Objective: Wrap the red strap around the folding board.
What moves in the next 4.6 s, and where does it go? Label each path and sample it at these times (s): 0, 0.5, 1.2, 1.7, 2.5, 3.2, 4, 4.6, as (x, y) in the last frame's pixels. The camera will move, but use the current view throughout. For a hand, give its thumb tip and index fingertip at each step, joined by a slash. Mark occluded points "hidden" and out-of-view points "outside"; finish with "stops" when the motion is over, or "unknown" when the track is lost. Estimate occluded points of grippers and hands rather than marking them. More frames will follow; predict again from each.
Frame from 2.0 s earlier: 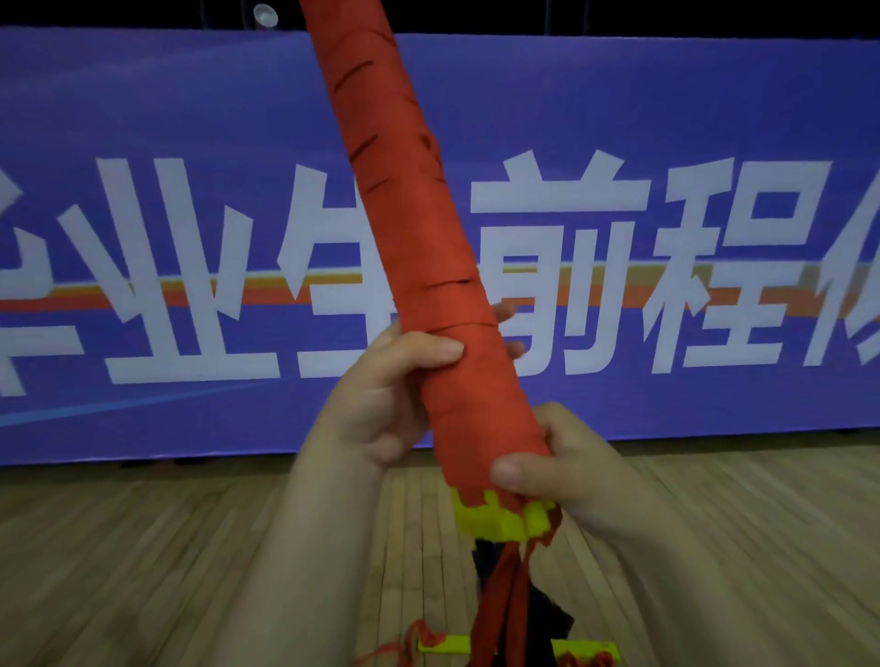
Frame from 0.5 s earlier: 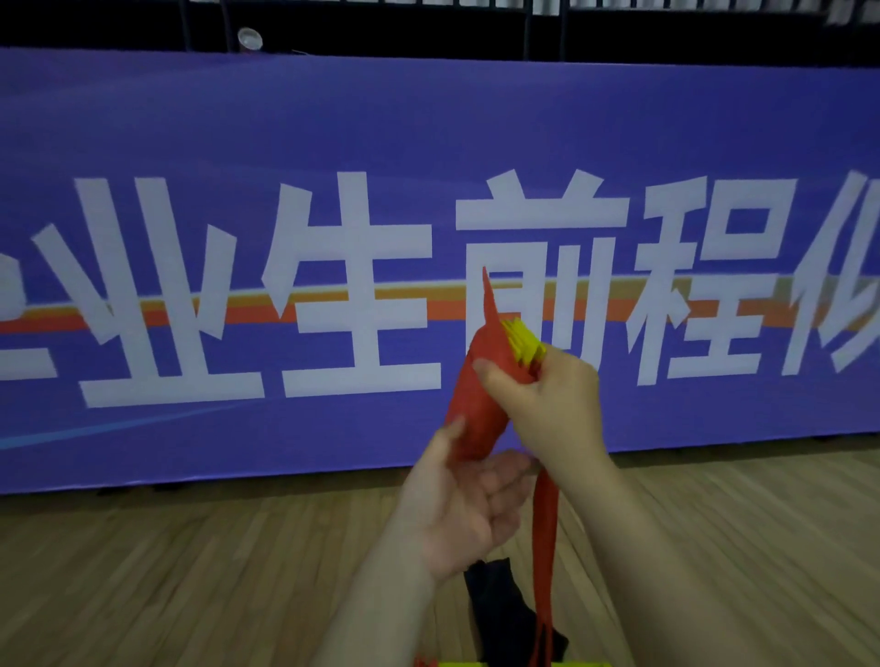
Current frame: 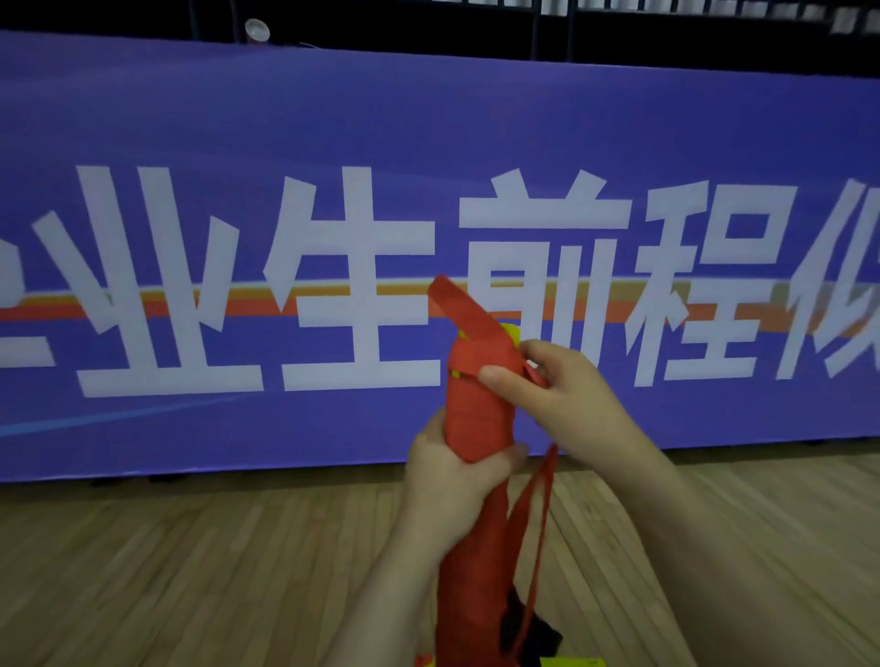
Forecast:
folded yellow slats wrapped in red strap: (477, 474) (484, 463) (482, 471) (483, 492) (523, 467) (506, 458) (423, 404) (404, 414)
left hand: (527, 448)/(496, 424) (538, 463)/(497, 388) (530, 451)/(515, 415) (541, 495)/(519, 433) (571, 488)/(525, 432) (560, 488)/(536, 427) (456, 323)/(411, 285) (420, 315)/(377, 284)
right hand: (473, 366)/(487, 381) (481, 364)/(494, 388) (465, 353)/(474, 369) (481, 399)/(503, 417) (478, 441)/(495, 435) (483, 393)/(506, 398) (484, 511)/(492, 460) (465, 559)/(472, 534)

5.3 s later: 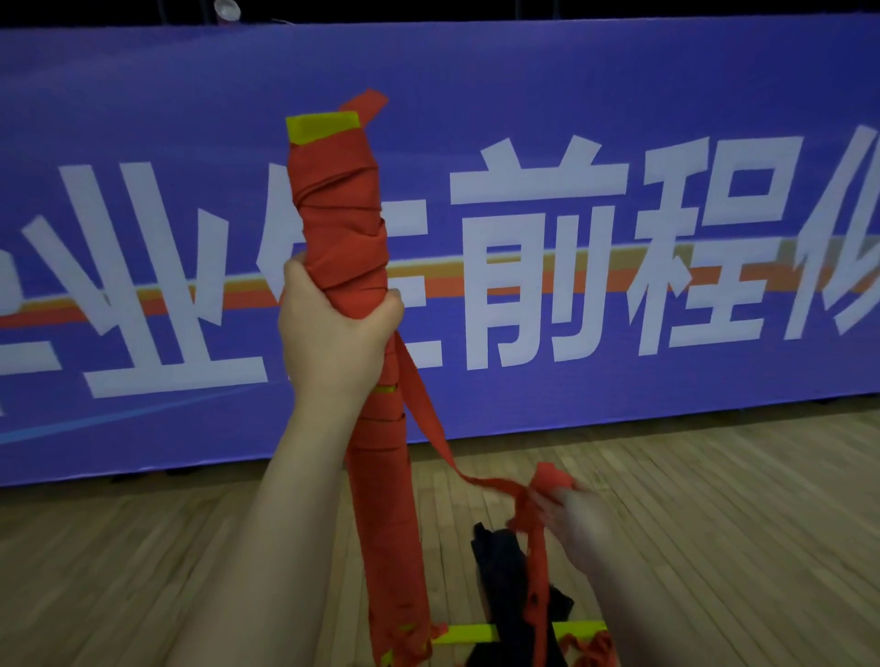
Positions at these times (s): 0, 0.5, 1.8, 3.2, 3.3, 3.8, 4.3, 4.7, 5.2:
folded yellow slats wrapped in red strap: (369, 378) (408, 397) (457, 377) (441, 364) (445, 358) (449, 355) (452, 357) (458, 344) (489, 339)
left hand: (389, 285)/(338, 253) (449, 319)/(404, 280) (491, 396)/(463, 354) (500, 442)/(471, 361) (499, 404)/(429, 360) (509, 441)/(499, 395) (516, 412)/(464, 365) (498, 483)/(489, 414) (527, 490)/(509, 414)
right hand: (544, 495)/(546, 483) (456, 363)/(456, 332) (396, 366)/(438, 378) (394, 308)/(405, 341) (391, 329)/(431, 389) (407, 299)/(442, 368) (405, 304)/(438, 354) (446, 261)/(461, 337) (456, 290)/(476, 352)

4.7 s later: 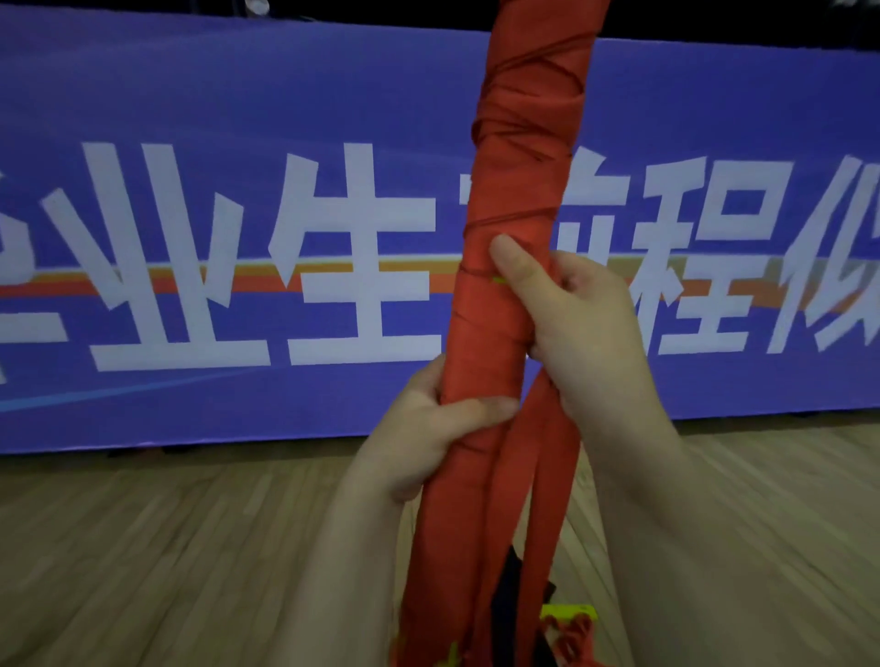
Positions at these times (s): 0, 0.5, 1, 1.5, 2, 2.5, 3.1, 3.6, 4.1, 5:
folded yellow slats wrapped in red strap: (495, 303) (522, 298) (508, 280) (528, 273) (501, 266) (528, 247) (537, 235) (534, 222) (541, 214) (568, 219)
left hand: (522, 411)/(512, 366) (544, 417)/(529, 366) (531, 404)/(518, 387) (531, 407)/(519, 358) (523, 388)/(504, 346) (520, 368)/(471, 341) (542, 408)/(516, 346) (522, 425)/(512, 358) (529, 435)/(537, 394) (562, 475)/(572, 415)
right hand: (496, 233)/(499, 296) (504, 254)/(513, 305) (500, 256)/(506, 298) (499, 286)/(512, 315) (468, 280)/(504, 351) (465, 291)/(494, 334) (489, 317)/(512, 340) (493, 265)/(534, 320) (493, 305)/(496, 302) (505, 288)/(506, 298)

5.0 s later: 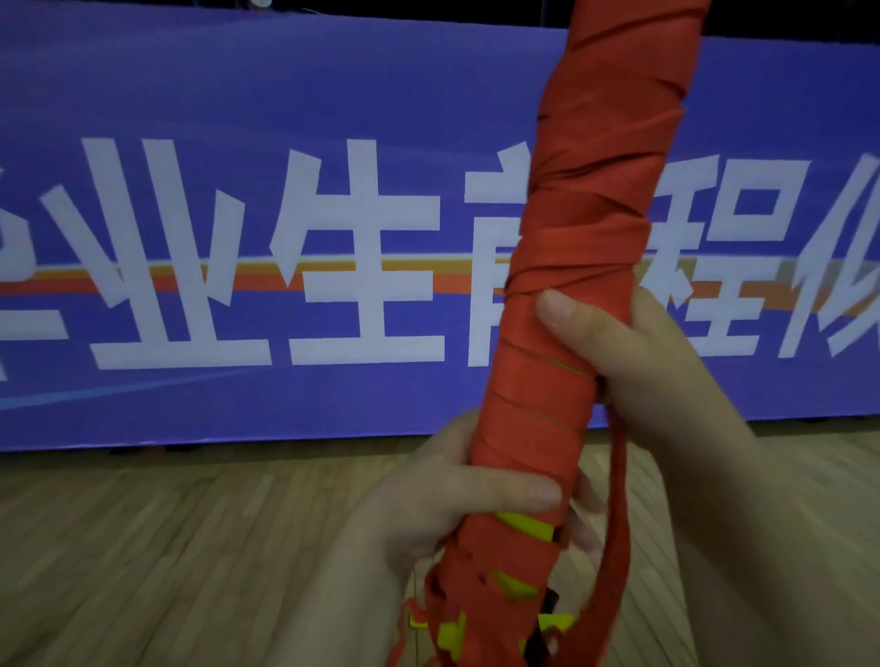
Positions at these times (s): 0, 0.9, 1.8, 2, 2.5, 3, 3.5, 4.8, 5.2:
folded yellow slats wrapped in red strap: (588, 227) (557, 220) (553, 207) (562, 209) (576, 206) (557, 226) (486, 230) (523, 213) (527, 191)
left hand: (580, 522)/(587, 444) (491, 441)/(525, 379) (535, 412)/(506, 366) (561, 430)/(523, 366) (514, 432)/(507, 353) (572, 433)/(600, 421) (561, 455)/(555, 390) (531, 479)/(534, 428) (513, 435)/(510, 370)
right hand: (515, 306)/(517, 315) (470, 315)/(490, 334) (469, 275)/(480, 314) (478, 317)/(500, 335) (471, 363)/(500, 365) (500, 285)/(485, 296) (475, 309)/(474, 307) (435, 344)/(445, 319) (436, 321)/(459, 302)

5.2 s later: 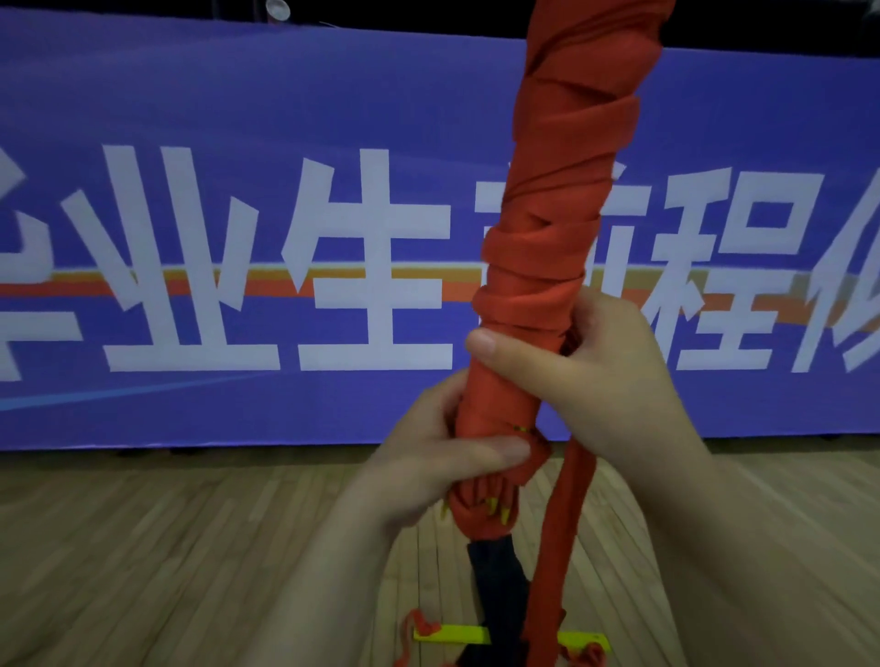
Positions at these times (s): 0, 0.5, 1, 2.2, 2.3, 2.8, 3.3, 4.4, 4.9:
folded yellow slats wrapped in red strap: (553, 206) (586, 213) (633, 219) (462, 257) (456, 245) (459, 229) (506, 218) (501, 217) (493, 238)
left hand: (535, 451)/(529, 384) (543, 420)/(512, 364) (594, 425)/(544, 367) (494, 288)/(532, 247) (546, 297)/(513, 258) (529, 264)/(499, 233) (547, 309)/(546, 264) (575, 298)/(518, 253) (530, 337)/(528, 295)
right hand: (461, 335)/(481, 316) (464, 324)/(495, 358) (518, 337)/(536, 346) (491, 490)/(453, 453) (481, 465)/(478, 442) (458, 497)/(505, 460) (478, 497)/(447, 430) (478, 439)/(470, 412) (523, 369)/(565, 443)

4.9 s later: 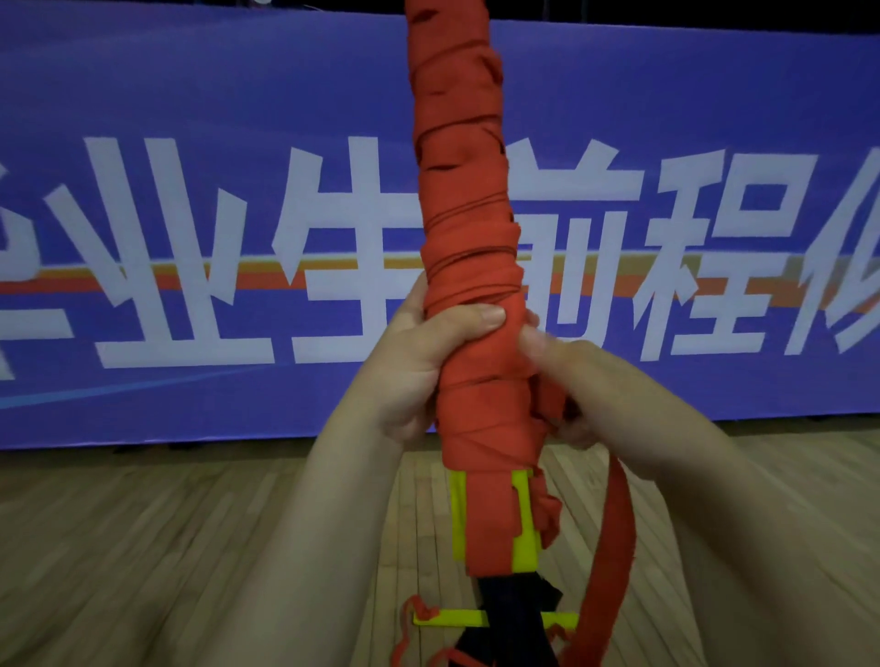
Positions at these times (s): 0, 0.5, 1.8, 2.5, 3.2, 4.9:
folded yellow slats wrapped in red strap: (467, 220) (452, 208) (447, 203) (505, 224) (501, 229) (487, 214)
left hand: (507, 320)/(509, 279) (511, 300)/(479, 265) (523, 297)/(494, 253) (548, 311)/(566, 281) (557, 298)/(588, 247) (557, 320)/(490, 269)
right hand: (499, 353)/(542, 426) (489, 375)/(510, 409) (472, 456)/(480, 438) (511, 472)/(454, 416) (530, 467)/(481, 402) (467, 474)/(506, 457)

